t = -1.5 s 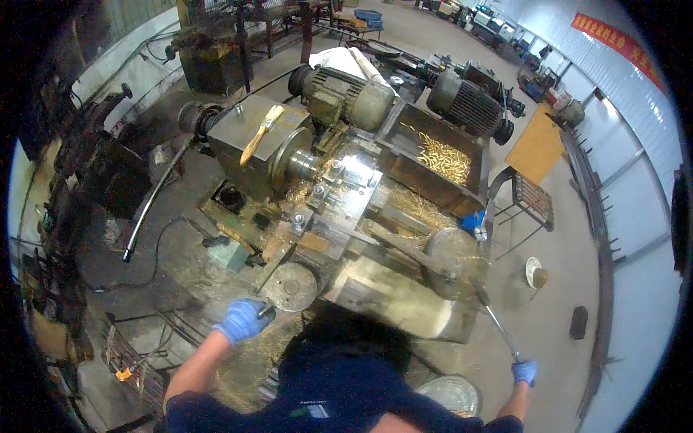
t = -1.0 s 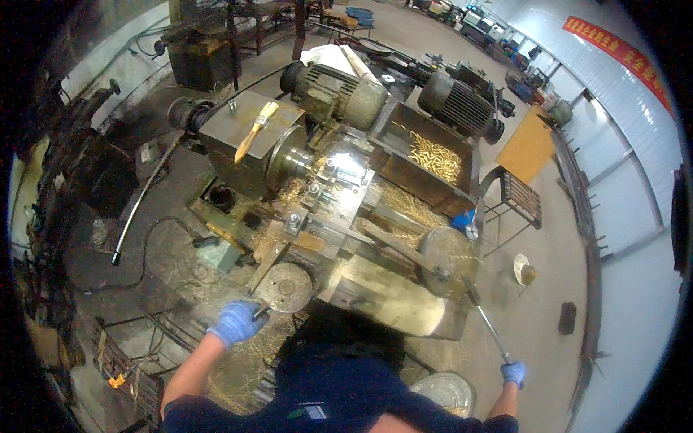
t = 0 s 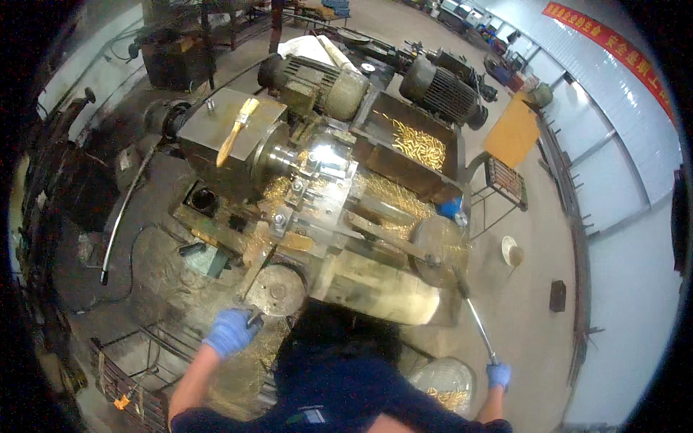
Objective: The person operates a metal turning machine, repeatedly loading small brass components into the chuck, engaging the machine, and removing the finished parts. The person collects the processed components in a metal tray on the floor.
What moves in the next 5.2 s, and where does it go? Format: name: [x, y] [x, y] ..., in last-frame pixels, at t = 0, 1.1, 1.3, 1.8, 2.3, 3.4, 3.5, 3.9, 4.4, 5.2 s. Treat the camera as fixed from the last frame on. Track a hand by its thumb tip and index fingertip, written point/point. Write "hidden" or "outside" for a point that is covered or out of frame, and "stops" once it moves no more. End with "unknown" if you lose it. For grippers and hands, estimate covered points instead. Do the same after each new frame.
short steel feed lever: [251, 319] [229, 268] [221, 252] [218, 252] [228, 257] stops
steel carriage lever with black grip: [480, 327] [491, 278] [490, 308] [485, 313] [504, 244] stops
long bent steel chuck lever: [125, 206] [125, 206] [125, 206] [125, 206] [125, 206] [129, 191] [134, 193] [131, 194] [137, 184] [153, 193]
left hand: [262, 324]/[250, 321] [188, 227]/[187, 239] [195, 207]/[193, 213] [194, 205]/[189, 211] [189, 224]/[186, 222] [119, 239]/[112, 231] [119, 248]/[110, 240] [117, 248]/[110, 247] [116, 245]/[110, 245] [140, 260]/[133, 261]
right hand: [490, 365]/[496, 368] [493, 279]/[497, 278] [483, 308]/[489, 310] [475, 309]/[482, 312] [469, 267]/[480, 256] [461, 232]/[463, 226] [490, 276]/[492, 274] [484, 282]/[488, 281] [290, 187]/[302, 177] [292, 185]/[304, 176]

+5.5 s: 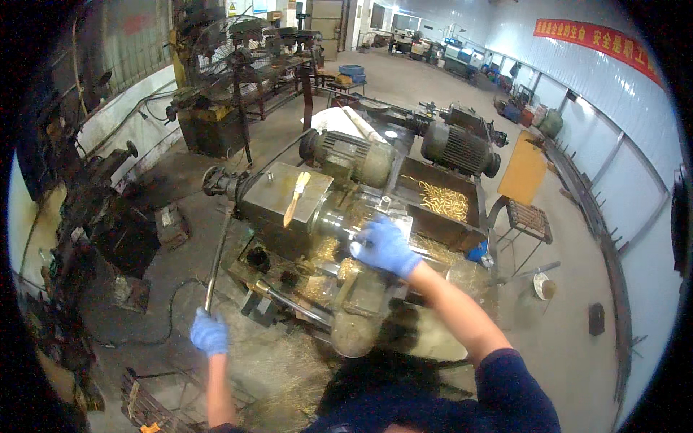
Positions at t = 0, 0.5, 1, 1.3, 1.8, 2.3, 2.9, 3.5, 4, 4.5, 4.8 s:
long bent steel chuck lever: [218, 258] [216, 274] stops
wooden-handled paintbrush: [296, 197] [296, 197] [296, 197] [296, 197] [296, 197] [296, 197] [296, 197] [339, 220] [348, 224] [350, 202] [362, 211]
left hand: [213, 312]/[201, 316] [361, 305]/[355, 302] [401, 323]/[413, 321] [411, 335]/[416, 332] [406, 325]/[413, 333] [412, 325]/[413, 333] [296, 231]/[280, 213] [322, 234]/[320, 224] [339, 231]/[339, 228] [346, 216]/[343, 216] [353, 219]/[351, 217]
right hand: [355, 251]/[363, 242] [389, 326]/[393, 315] [414, 356]/[413, 335] [416, 352]/[416, 329] [419, 346]/[417, 329] [419, 345]/[418, 334] [457, 255]/[466, 235] [451, 343]/[459, 332] [453, 344]/[460, 332] [460, 339]/[466, 330] [460, 344]/[467, 336]

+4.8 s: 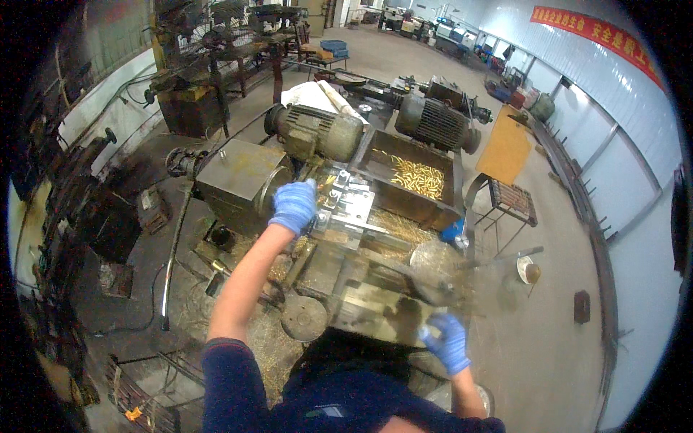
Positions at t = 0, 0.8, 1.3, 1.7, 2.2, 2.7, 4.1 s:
wooden-handled paintbrush: [318, 186] [245, 167] stops
left hand: [308, 195]/[307, 193] [236, 184]/[233, 170] [236, 228]/[233, 228] [268, 263]/[260, 268] [251, 254]/[245, 246] [251, 253]/[243, 247] [384, 313]/[371, 318]
right hand: [424, 331]/[432, 322] [423, 333]/[432, 325] [435, 338]/[444, 332] [463, 359]/[466, 360] [472, 411]/[469, 415] [431, 419]/[441, 412] [360, 341]/[372, 329]

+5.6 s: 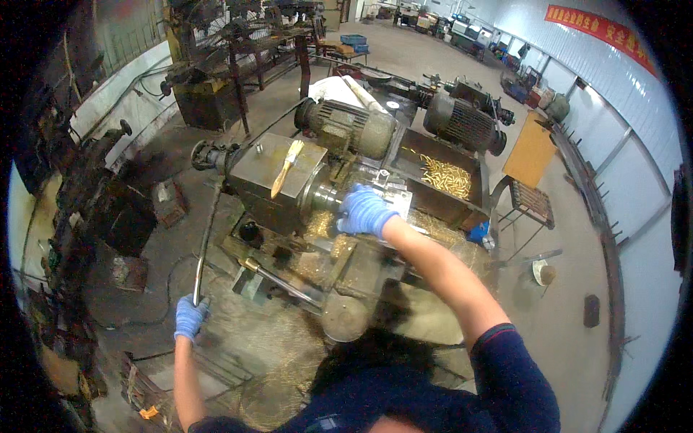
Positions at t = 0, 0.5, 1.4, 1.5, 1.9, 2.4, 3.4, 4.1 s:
short steel feed lever: [281, 284] [281, 284] [281, 284] [281, 284] [281, 284] [281, 284] [278, 284] [268, 278]
steel carriage lever with black grip: [528, 259] [528, 259] [528, 259] [528, 259] [528, 259] [528, 259] [522, 268] [515, 337]
long bent steel chuck lever: [204, 247] [202, 248] [201, 246] [184, 232] [177, 223] [172, 237] stops
left hand: [206, 299]/[203, 304] [205, 301]/[201, 302] [190, 299]/[185, 297] [163, 288]/[161, 286] [152, 270]/[147, 265] [201, 283]/[192, 275] [262, 251]/[252, 253] [245, 235]/[241, 238]
right hand: [342, 225]/[350, 215] [344, 225]/[346, 209] [334, 228]/[351, 218] [333, 225]/[351, 219] [328, 220]/[347, 215] [407, 254]/[413, 233] [513, 278]/[519, 269] [527, 368]/[533, 371]

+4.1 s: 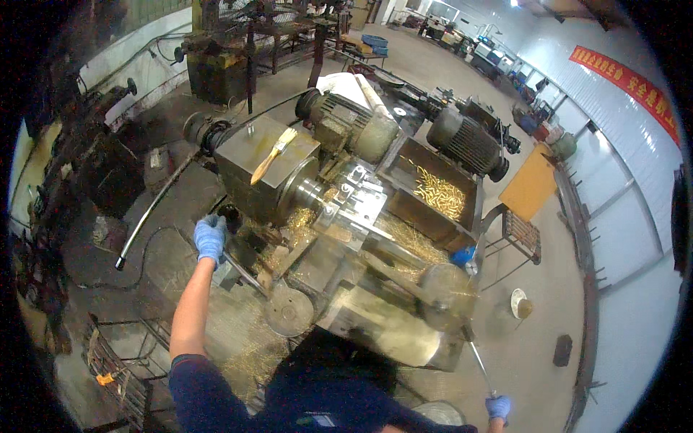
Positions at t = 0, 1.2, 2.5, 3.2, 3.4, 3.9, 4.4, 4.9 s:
short steel feed lever: [236, 267] [231, 280] [215, 312] [226, 311] stops
steel carriage lever with black grip: [482, 366] [505, 327] [485, 357] [486, 356] [486, 356] [484, 359] stops
left hand: [223, 218]/[218, 220] [207, 243]/[205, 250] [192, 286]/[187, 285] [214, 284]/[209, 281] stops
right hand: [490, 398]/[495, 402] [509, 330]/[515, 326] [505, 394]/[511, 393] [503, 394]/[510, 394] [503, 396]/[509, 395] [499, 400]/[506, 401] [496, 405]/[503, 405] [492, 411]/[500, 412]

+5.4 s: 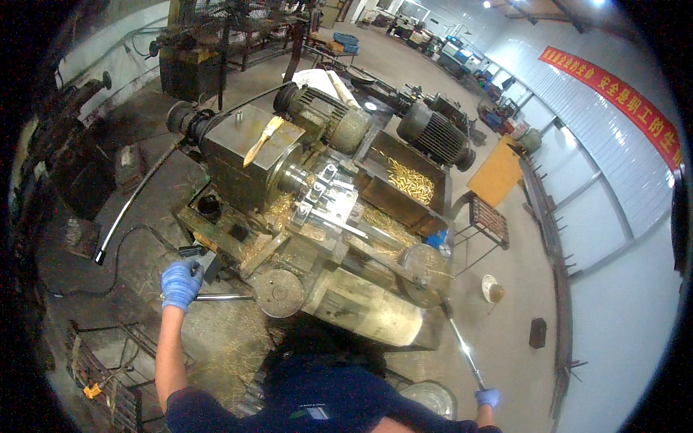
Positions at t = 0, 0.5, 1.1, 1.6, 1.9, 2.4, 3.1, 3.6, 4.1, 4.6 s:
short steel feed lever: [215, 297] [216, 298] [206, 306] [203, 342] [210, 350] [231, 328] [244, 323] stops
steel carriage lever with black grip: [466, 350] [466, 352] [478, 312] [470, 286] [471, 302] [462, 334] [467, 338] [466, 340] [465, 343] [462, 346]
left hand: [201, 270]/[194, 267] [200, 269]/[194, 266] [184, 286]/[179, 285] [183, 337]/[182, 346] [192, 350]/[192, 360] [232, 329]/[222, 330] [253, 329]/[241, 329] stops
right hand: [478, 394]/[484, 395] [473, 397]/[482, 399] [474, 309]/[482, 302] [471, 284]/[476, 282] [474, 299]/[477, 302] [462, 334]/[470, 332] [488, 370]/[493, 370] [484, 376]/[491, 377] [482, 382]/[489, 383] [477, 387]/[485, 387]

